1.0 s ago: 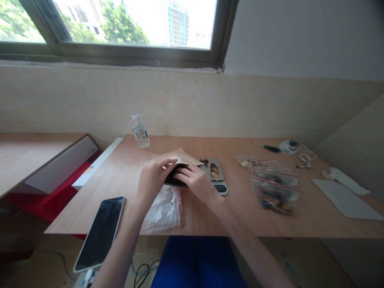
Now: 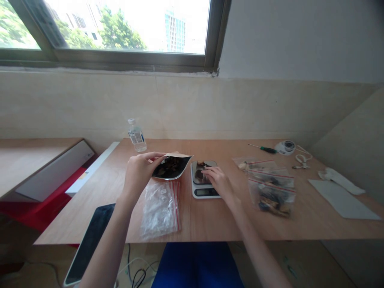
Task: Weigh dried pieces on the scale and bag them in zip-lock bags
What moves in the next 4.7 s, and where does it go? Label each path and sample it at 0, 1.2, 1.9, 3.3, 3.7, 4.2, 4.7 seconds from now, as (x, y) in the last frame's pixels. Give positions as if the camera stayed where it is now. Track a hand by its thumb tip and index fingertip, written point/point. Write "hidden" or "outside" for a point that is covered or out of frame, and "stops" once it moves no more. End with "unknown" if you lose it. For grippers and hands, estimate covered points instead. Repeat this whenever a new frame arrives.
kraft paper pouch with red label: (172, 166) (173, 166) (174, 166) (176, 165) (175, 165) (165, 151) (165, 151)
left hand: (165, 156)/(164, 156) (168, 158)/(167, 158) (168, 158)/(166, 159) (172, 169)/(173, 167) (170, 168)/(171, 166) (145, 141)/(136, 132) (164, 187)/(165, 182)
right hand: (208, 174)/(201, 173) (216, 167)/(214, 163) (211, 165)/(210, 165) unknown

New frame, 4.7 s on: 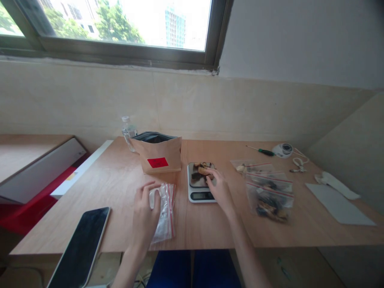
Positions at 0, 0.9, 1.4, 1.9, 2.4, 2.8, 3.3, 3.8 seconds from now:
clear zip-lock bag with red seal: (162, 213) (155, 211) (164, 209) (159, 207) (164, 209) (177, 216) (180, 217) (168, 211)
small brown dried piece: hidden hidden hidden (216, 173) (228, 181) stops
left hand: (158, 192)/(159, 186) (168, 208)/(167, 211) (175, 209)/(173, 210) (164, 208)/(162, 207) (172, 208)/(170, 208) (178, 214)/(178, 213) (166, 213)/(165, 214) (158, 205)/(155, 207)
right hand: (209, 177)/(204, 171) (178, 215)/(175, 207) (180, 208)/(178, 214) (217, 174)/(217, 171) (214, 193)/(210, 187) (182, 213)/(178, 217) (197, 212)/(198, 221) (218, 184)/(212, 184)

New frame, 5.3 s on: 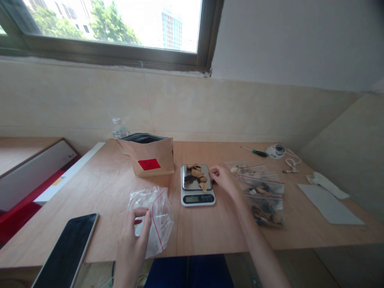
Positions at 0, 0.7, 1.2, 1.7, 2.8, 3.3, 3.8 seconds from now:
clear zip-lock bag with red seal: (156, 220) (154, 222) (154, 222) (162, 219) (171, 219) (173, 216) (177, 208)
dark brown dried piece: hidden (209, 185) (209, 185) (209, 185) (208, 177) (221, 174) hidden
left hand: (150, 214)/(148, 214) (149, 216)/(147, 216) (150, 216)/(147, 217) (147, 212)/(149, 214) (155, 210)/(159, 208) (158, 204)/(162, 202) (163, 199)/(166, 197)
right hand: (214, 175)/(210, 172) (208, 163)/(204, 162) (212, 167)/(205, 167) (217, 240)/(207, 239) (204, 175)/(205, 176) (213, 168)/(213, 174) (203, 182)/(201, 179)

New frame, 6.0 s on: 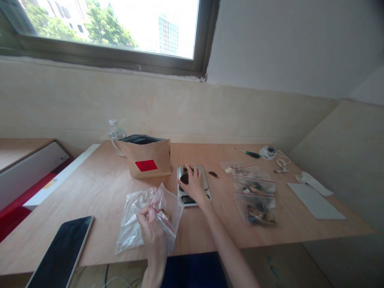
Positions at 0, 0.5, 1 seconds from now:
clear zip-lock bag with red seal: (165, 215) (166, 215) (172, 211)
broad tan dried piece: (191, 173) (194, 176) (174, 195)
left hand: (150, 208)/(154, 207) (152, 207)/(155, 206) (159, 199)/(162, 197)
right hand: (180, 179)/(187, 166) (192, 178)/(190, 175) (185, 187)/(182, 177)

